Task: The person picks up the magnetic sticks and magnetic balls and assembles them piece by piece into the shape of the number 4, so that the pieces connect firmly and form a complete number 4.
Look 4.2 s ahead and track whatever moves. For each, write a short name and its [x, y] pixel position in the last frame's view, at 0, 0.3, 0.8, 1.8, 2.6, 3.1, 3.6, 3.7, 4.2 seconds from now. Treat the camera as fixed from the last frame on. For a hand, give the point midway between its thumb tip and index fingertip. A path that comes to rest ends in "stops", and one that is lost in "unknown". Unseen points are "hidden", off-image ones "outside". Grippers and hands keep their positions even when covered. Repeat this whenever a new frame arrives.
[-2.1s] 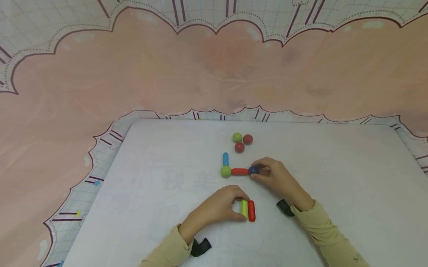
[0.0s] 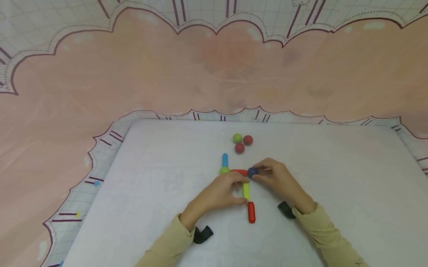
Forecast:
yellow magnetic stick: [246, 191] [248, 181] [249, 170] [250, 159] stops
left hand: [243, 191] [246, 182] [246, 171] [247, 161] [248, 161] [248, 161] [248, 160] [248, 160] [243, 158]

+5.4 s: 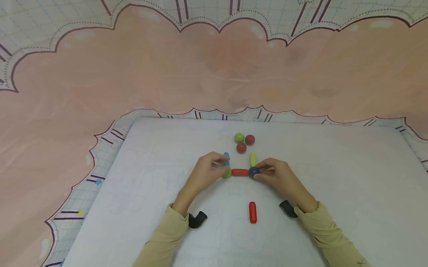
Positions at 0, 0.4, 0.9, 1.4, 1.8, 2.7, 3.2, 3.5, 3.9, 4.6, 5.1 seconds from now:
left hand: [225, 164] [223, 169] [224, 171] [224, 172] stops
right hand: [251, 173] [251, 174] [251, 174] [251, 175] [251, 171] [242, 153] [238, 149] [237, 149] [236, 147] stops

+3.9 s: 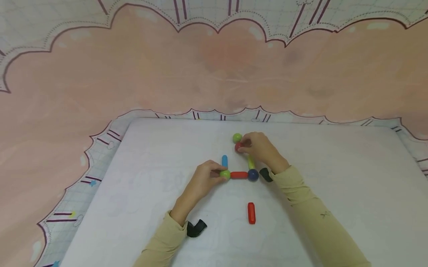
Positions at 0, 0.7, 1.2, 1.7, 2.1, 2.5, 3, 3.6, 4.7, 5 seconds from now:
red magnetic ball: [239, 148] [238, 149] [235, 148] [230, 149] [226, 149] stops
left hand: [222, 175] [222, 175] [222, 175] [222, 177] [223, 177] [223, 177] [223, 176] [223, 176] [231, 175] [239, 175]
right hand: [234, 148] [233, 149] [231, 148] [225, 149] [222, 149] [221, 149] [220, 149] [228, 143] [240, 141] [241, 141]

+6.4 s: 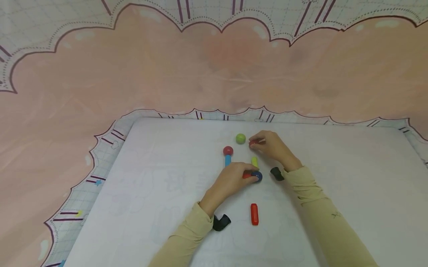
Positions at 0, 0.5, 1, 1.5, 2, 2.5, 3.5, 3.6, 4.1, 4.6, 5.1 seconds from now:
right hand: [246, 144] [246, 146] [245, 150] [244, 150] [243, 150] [246, 149] [255, 163] [255, 164] [256, 172] [257, 183] [256, 194]

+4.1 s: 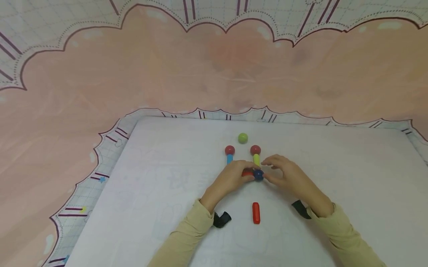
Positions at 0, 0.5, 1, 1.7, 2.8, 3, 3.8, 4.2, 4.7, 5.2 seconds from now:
red magnetic stick: [256, 213] [256, 213] [256, 213] [256, 213] [257, 210] [258, 206] [260, 196] [260, 195] stops
right hand: [258, 171] [259, 182] [258, 194] [253, 206] [252, 210] [253, 207] [255, 198] [256, 196] [257, 192] [258, 192]

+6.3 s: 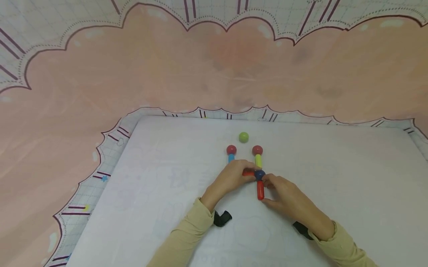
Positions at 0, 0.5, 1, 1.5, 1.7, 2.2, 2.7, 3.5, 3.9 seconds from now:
right hand: [258, 192] [258, 188] [259, 177] [257, 163] [255, 160] [250, 148] [244, 141] [239, 139] [239, 138]

